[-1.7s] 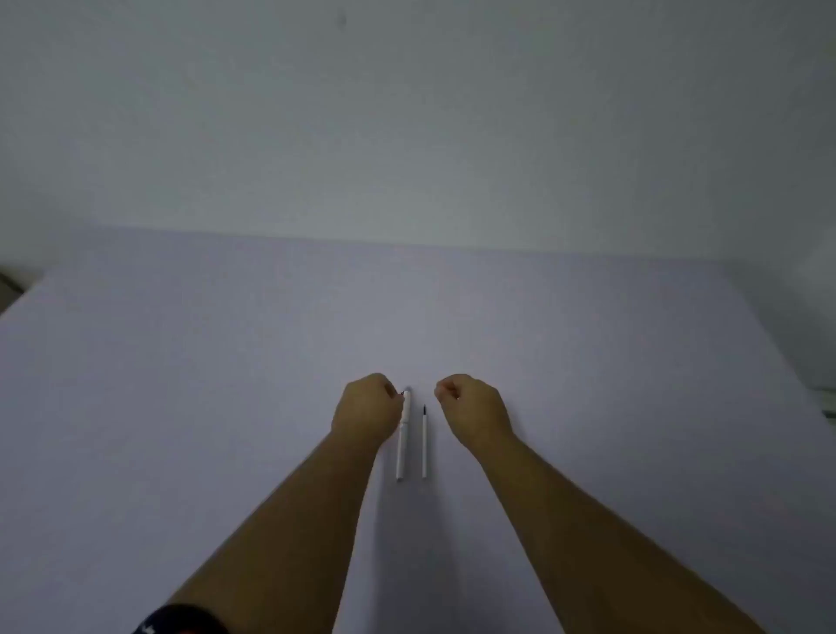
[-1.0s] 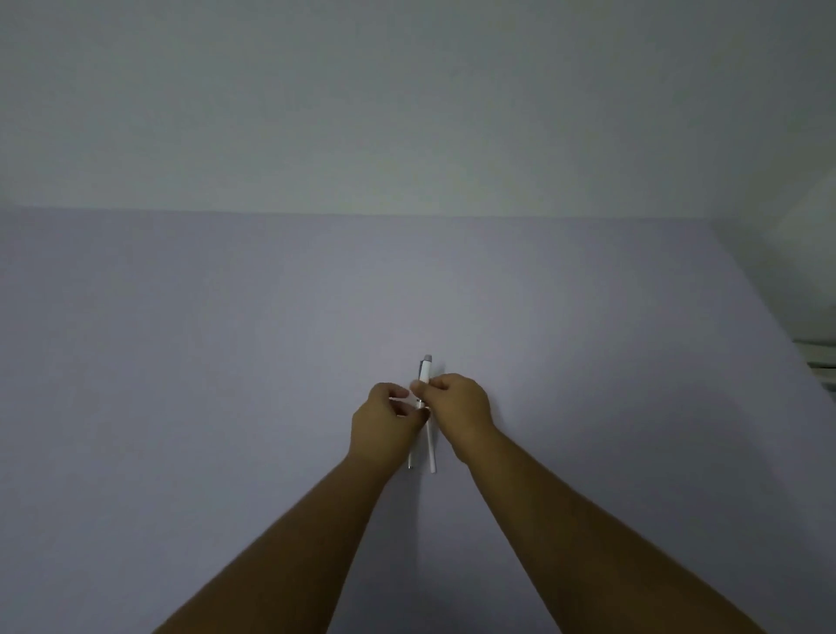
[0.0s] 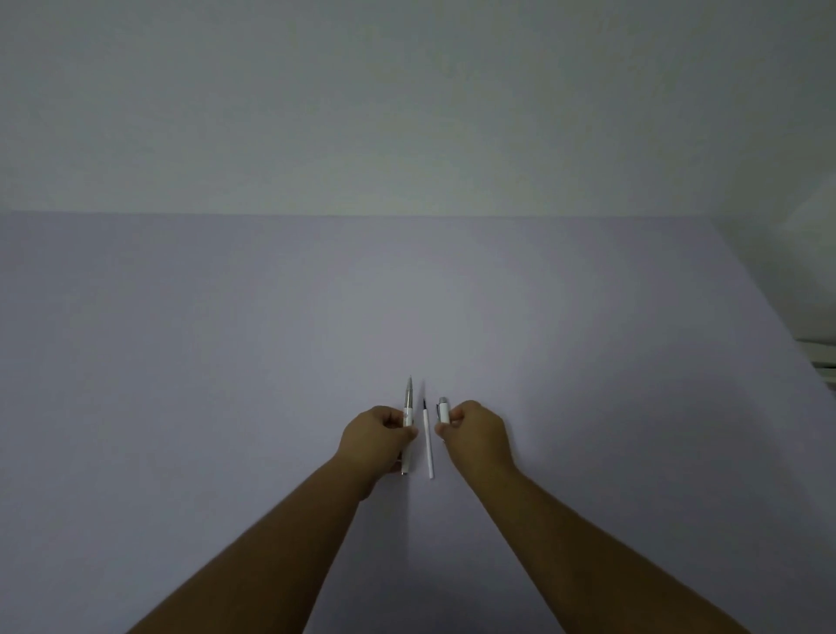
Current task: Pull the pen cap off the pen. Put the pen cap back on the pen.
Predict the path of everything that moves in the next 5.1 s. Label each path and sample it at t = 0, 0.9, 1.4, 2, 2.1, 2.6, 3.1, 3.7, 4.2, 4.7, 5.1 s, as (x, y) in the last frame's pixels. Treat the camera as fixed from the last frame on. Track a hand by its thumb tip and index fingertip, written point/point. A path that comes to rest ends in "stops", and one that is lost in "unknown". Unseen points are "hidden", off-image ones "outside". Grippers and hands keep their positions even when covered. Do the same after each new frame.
white pen barrel: (406, 442) (421, 434) (428, 435) (429, 435) (430, 437) (433, 439) (429, 442) (429, 438) (428, 436) (419, 442) (421, 446)
silver pen grip section: (409, 392) (433, 383) (442, 385) (443, 385) (443, 387) (446, 387) (445, 389) (442, 384) (446, 379) (465, 413) (457, 421)
left hand: (412, 425)/(412, 423) (423, 415)/(433, 424) (432, 416)/(438, 425) (433, 418)/(438, 428) (433, 420)/(439, 429) (437, 420)/(442, 430) (433, 423)/(437, 432) (432, 420)/(436, 430) (434, 421)/(437, 427) (421, 425)/(423, 427) (425, 428)/(423, 430)
right hand: (439, 420)/(451, 420) (420, 382)/(417, 387) (427, 380)/(427, 374) (425, 380)/(431, 385) (431, 381)/(429, 381) (430, 382)/(436, 382) (433, 380)/(430, 380) (438, 382)/(429, 376) (440, 376)/(432, 374) (463, 408)/(462, 402) (456, 416)/(460, 411)

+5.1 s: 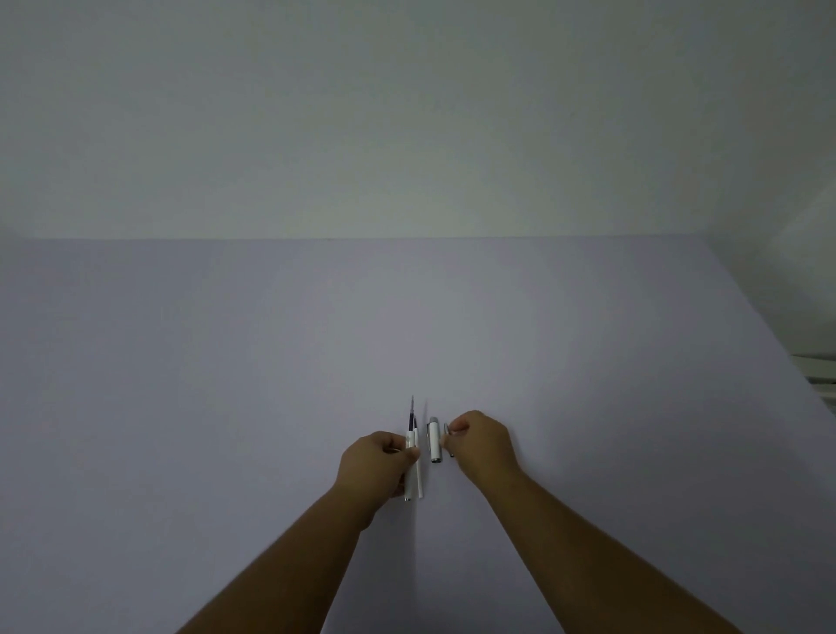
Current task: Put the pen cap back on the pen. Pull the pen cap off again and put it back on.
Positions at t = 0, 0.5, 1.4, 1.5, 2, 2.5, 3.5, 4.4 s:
white pen barrel: (410, 464) (412, 462) (400, 464) (399, 463) (382, 460) (374, 466) (402, 454) (397, 447)
white pen refill: (418, 461) (418, 461) (418, 461) (418, 461) (420, 485) (422, 496) (431, 417) (416, 427)
translucent pen refill with dark tip: (411, 417) (414, 414) (462, 450) (462, 449) hidden hidden hidden hidden
left hand: (414, 446)/(413, 448) (418, 444)/(415, 446) (406, 445)/(402, 446) (405, 445)/(402, 446) (386, 439)/(383, 441) (377, 447)/(374, 446) (411, 447)/(408, 442) (405, 443)/(407, 441)
right hand: (447, 435)/(451, 429) (444, 409)/(446, 420) (452, 423)/(459, 442) (451, 424)/(461, 443) (417, 430)/(422, 425) (420, 438)/(420, 435) (448, 397)/(441, 407) (449, 428)/(451, 439)

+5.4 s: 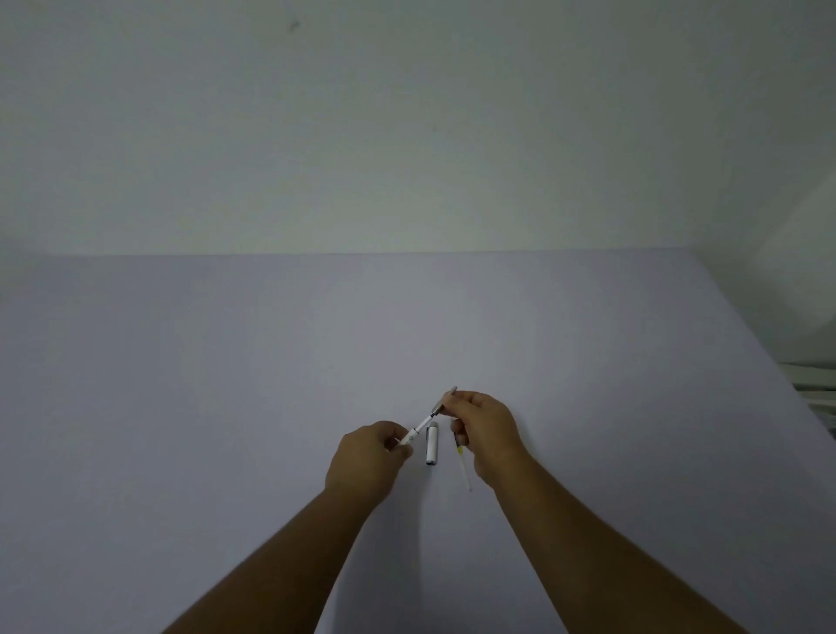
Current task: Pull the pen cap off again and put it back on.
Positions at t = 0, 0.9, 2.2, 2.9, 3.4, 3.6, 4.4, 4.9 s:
white pen barrel: (401, 444) (409, 437) (413, 433) (406, 430) (415, 427) stops
left hand: (407, 438)/(407, 433) (415, 431)/(415, 430) (420, 429)/(418, 429) (415, 426)/(413, 426) (425, 423)/(421, 424) stops
right hand: (445, 396)/(439, 404) (429, 407)/(429, 416) (430, 392)/(429, 408) (427, 399)/(423, 406) (432, 392)/(425, 395) (429, 393)/(436, 416) (433, 400)/(434, 412) (427, 401)/(427, 413)

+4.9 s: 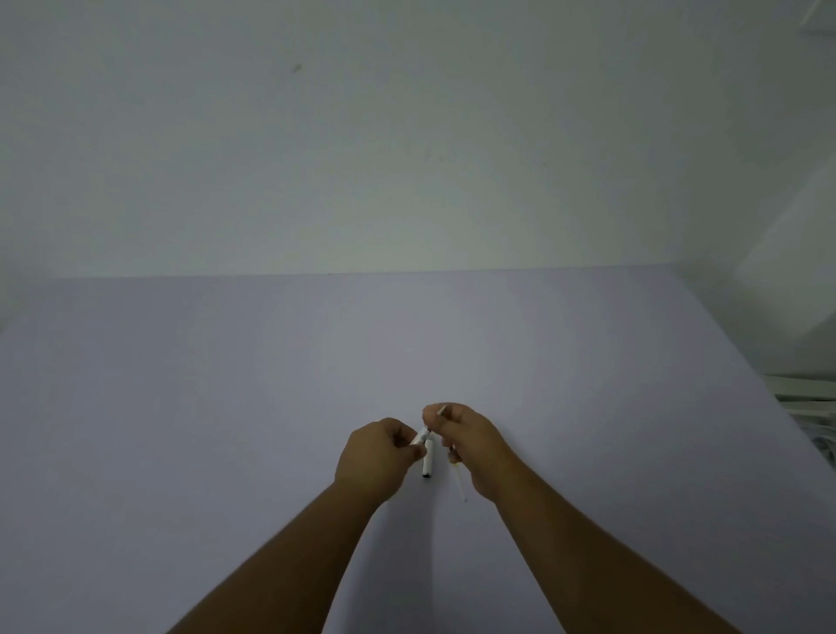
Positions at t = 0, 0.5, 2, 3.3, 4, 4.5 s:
white pen barrel: (414, 443) (404, 440) (403, 456) (416, 477) stops
white pen cap with clip: (427, 456) (427, 456) (425, 418) (418, 430) stops
left hand: (423, 441)/(417, 441) (407, 432)/(402, 435) (413, 457)/(407, 456) (426, 462)/(411, 454) stops
right hand: (423, 413)/(424, 425) (418, 406)/(416, 418) (418, 411)/(417, 415) (460, 465)/(456, 455) (449, 461)/(449, 454) (446, 461)/(446, 455)

